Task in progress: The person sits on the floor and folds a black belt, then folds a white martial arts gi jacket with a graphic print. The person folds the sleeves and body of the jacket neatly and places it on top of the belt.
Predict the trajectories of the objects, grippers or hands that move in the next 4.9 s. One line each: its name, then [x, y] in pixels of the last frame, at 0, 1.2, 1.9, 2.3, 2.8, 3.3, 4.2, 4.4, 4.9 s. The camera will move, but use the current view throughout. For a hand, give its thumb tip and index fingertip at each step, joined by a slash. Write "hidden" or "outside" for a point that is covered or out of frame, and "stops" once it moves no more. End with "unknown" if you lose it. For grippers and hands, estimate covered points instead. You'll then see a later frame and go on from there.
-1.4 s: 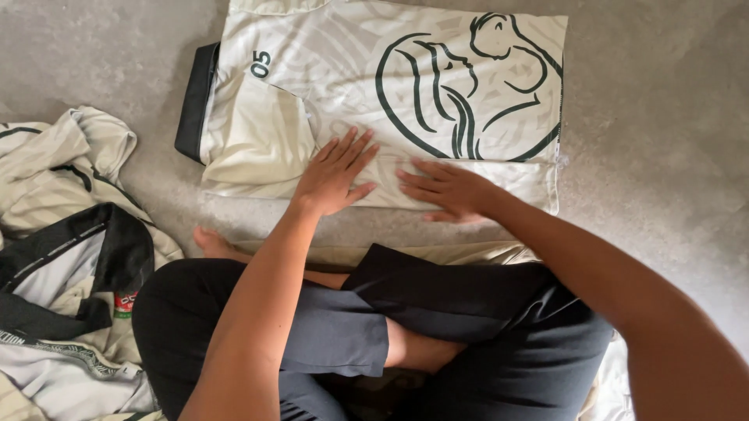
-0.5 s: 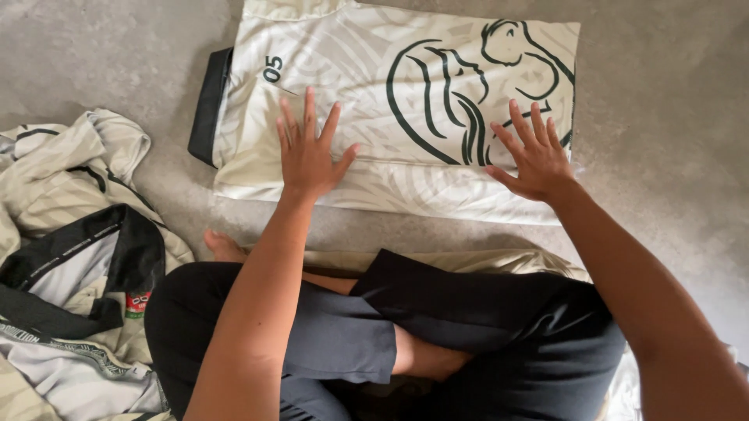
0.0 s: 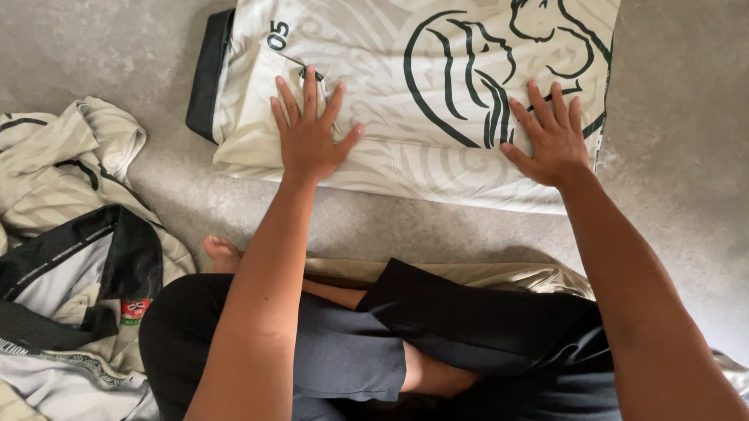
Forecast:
white printed jersey with black collar: [410, 88] [405, 65] [405, 66] [405, 66] [405, 66] [408, 67] [399, 68] [402, 68] [411, 68]
left hand: [362, 126]/[342, 81] [361, 103]/[342, 59] [363, 106]/[343, 62] [359, 108]/[342, 62] [302, 48]/[285, 8] [242, 60]/[248, 58] [253, 133]/[243, 128] [247, 140]/[232, 125] [247, 96]/[254, 83]
right hand: [502, 146]/[511, 98] [529, 181]/[537, 139] [512, 186]/[513, 141] [555, 159]/[560, 131] [322, 78]/[341, 75] [304, 54]/[306, 56] [304, 123]/[313, 135] [311, 139]/[317, 145] [322, 104]/[328, 99]

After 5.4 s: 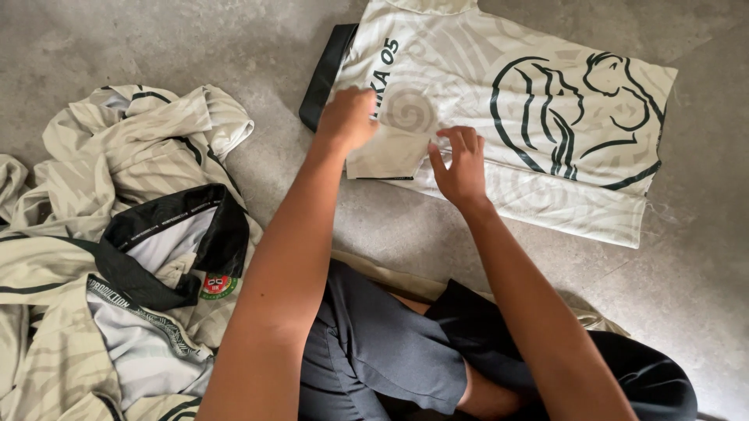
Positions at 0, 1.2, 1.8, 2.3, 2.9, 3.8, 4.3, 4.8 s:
white printed jersey with black collar: [486, 119] [481, 115] [470, 151] [470, 178] [461, 179] [457, 188] [460, 199] [454, 199]
left hand: [373, 123]/[370, 112] [371, 172]/[374, 179] [364, 209]/[368, 221] [388, 266]/[366, 255] [396, 120]/[384, 108] [389, 57]/[389, 46] [390, 157]/[375, 135] [389, 141]/[378, 124]
right hand: [432, 147]/[438, 137] [580, 241]/[581, 242] [565, 277]/[567, 270] [577, 305]/[585, 306] [631, 184]/[636, 166] [638, 163]/[639, 158] [629, 221]/[620, 218] [625, 217]/[620, 214]

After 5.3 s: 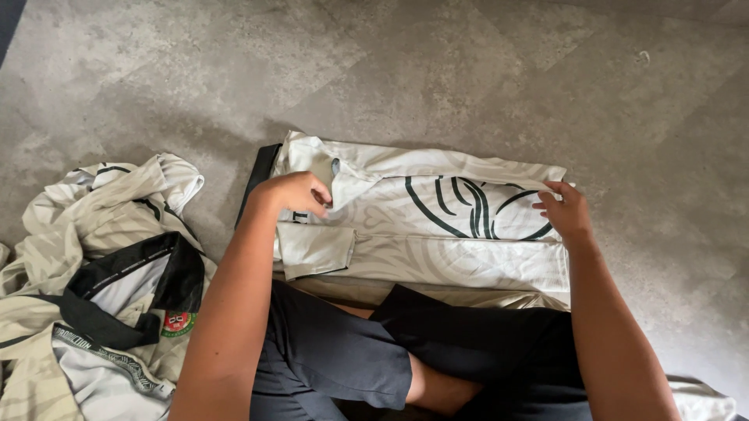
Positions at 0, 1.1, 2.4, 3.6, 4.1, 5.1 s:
white printed jersey with black collar: [410, 214] [414, 202] [410, 193] [414, 205] [414, 206] [408, 208]
left hand: [327, 216]/[326, 207] [283, 122]/[285, 126] [302, 98]/[282, 97] [319, 179]/[305, 153] [316, 190]/[321, 169] [371, 180]/[371, 173]
right hand: [541, 193]/[544, 185] [577, 166]/[563, 161] [555, 149]/[539, 146] [546, 184]/[565, 174] [558, 182]/[574, 163] [496, 192]/[499, 180]

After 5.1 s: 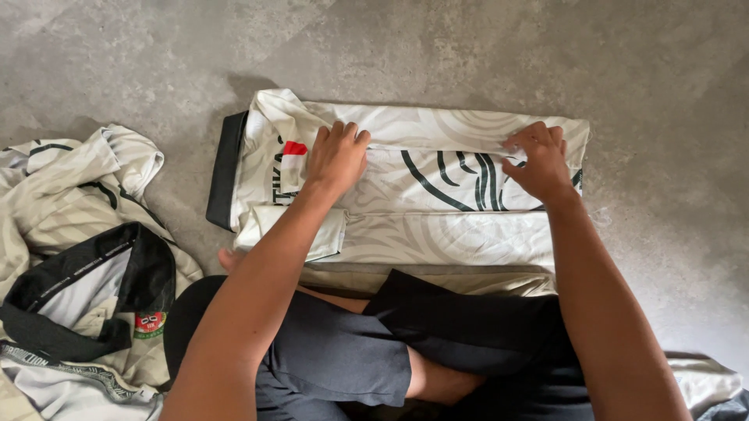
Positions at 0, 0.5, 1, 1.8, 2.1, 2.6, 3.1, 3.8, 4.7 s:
left hand: [360, 153]/[360, 145] [369, 167]/[365, 153] [376, 163]/[345, 114] [368, 166]/[368, 150] [359, 164]/[359, 158] [373, 152]/[361, 123] [374, 160]/[354, 118] stops
right hand: [505, 164]/[509, 150] [507, 166]/[516, 143] [492, 153]/[487, 125] [484, 177]/[482, 149] [512, 161]/[514, 156] [490, 143]/[493, 126] [492, 157]/[486, 132] [519, 152]/[531, 135] [578, 148]/[579, 156]

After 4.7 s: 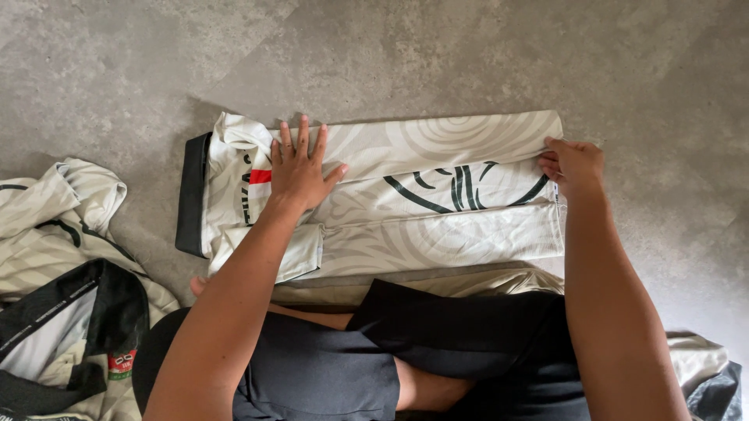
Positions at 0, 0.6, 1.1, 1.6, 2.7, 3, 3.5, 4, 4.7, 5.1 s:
white printed jersey with black collar: [377, 193] [378, 193] [378, 194] [378, 196] [376, 197] [378, 198] [380, 197] [376, 208] [366, 213] [370, 212]
right hand: [548, 139]/[550, 146] [558, 137]/[562, 138] [547, 145]/[568, 133] [548, 149]/[567, 134] [469, 142]/[476, 114] [493, 145]/[497, 119] [434, 148]/[443, 120] [287, 245]/[285, 227] [282, 236]/[276, 231] [305, 244]/[295, 228]

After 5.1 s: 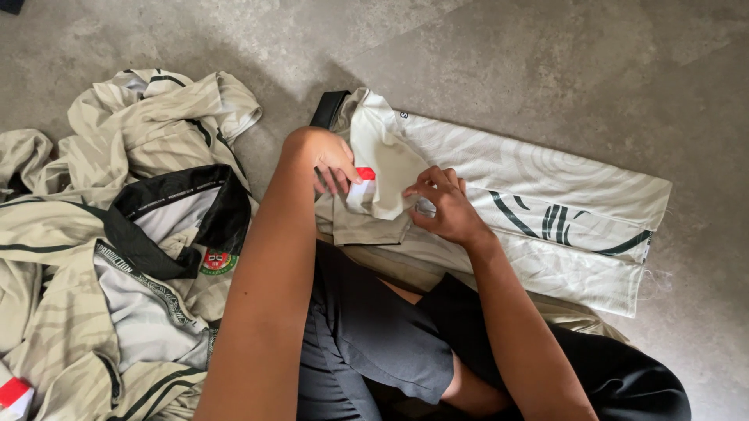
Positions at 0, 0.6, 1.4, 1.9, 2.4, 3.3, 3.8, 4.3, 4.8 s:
white printed jersey with black collar: [482, 209] [485, 210] [488, 210] [487, 209] [482, 206] [471, 201] [477, 233] [482, 240] [478, 222]
left hand: [366, 185]/[354, 172] [367, 191]/[359, 188] [377, 181]/[365, 169] [359, 183]/[356, 161] [363, 182]/[338, 180] [351, 188]/[345, 193] [342, 206]/[335, 194] [330, 223]/[329, 213] [360, 206]/[364, 206]
right hand: [411, 217]/[408, 200] [414, 209]/[416, 200] [410, 191]/[414, 194] [424, 195]/[416, 191] [398, 194]/[410, 208] [361, 119]/[361, 108] [430, 236]/[429, 209] [425, 245]/[425, 229] [416, 231]/[413, 224]

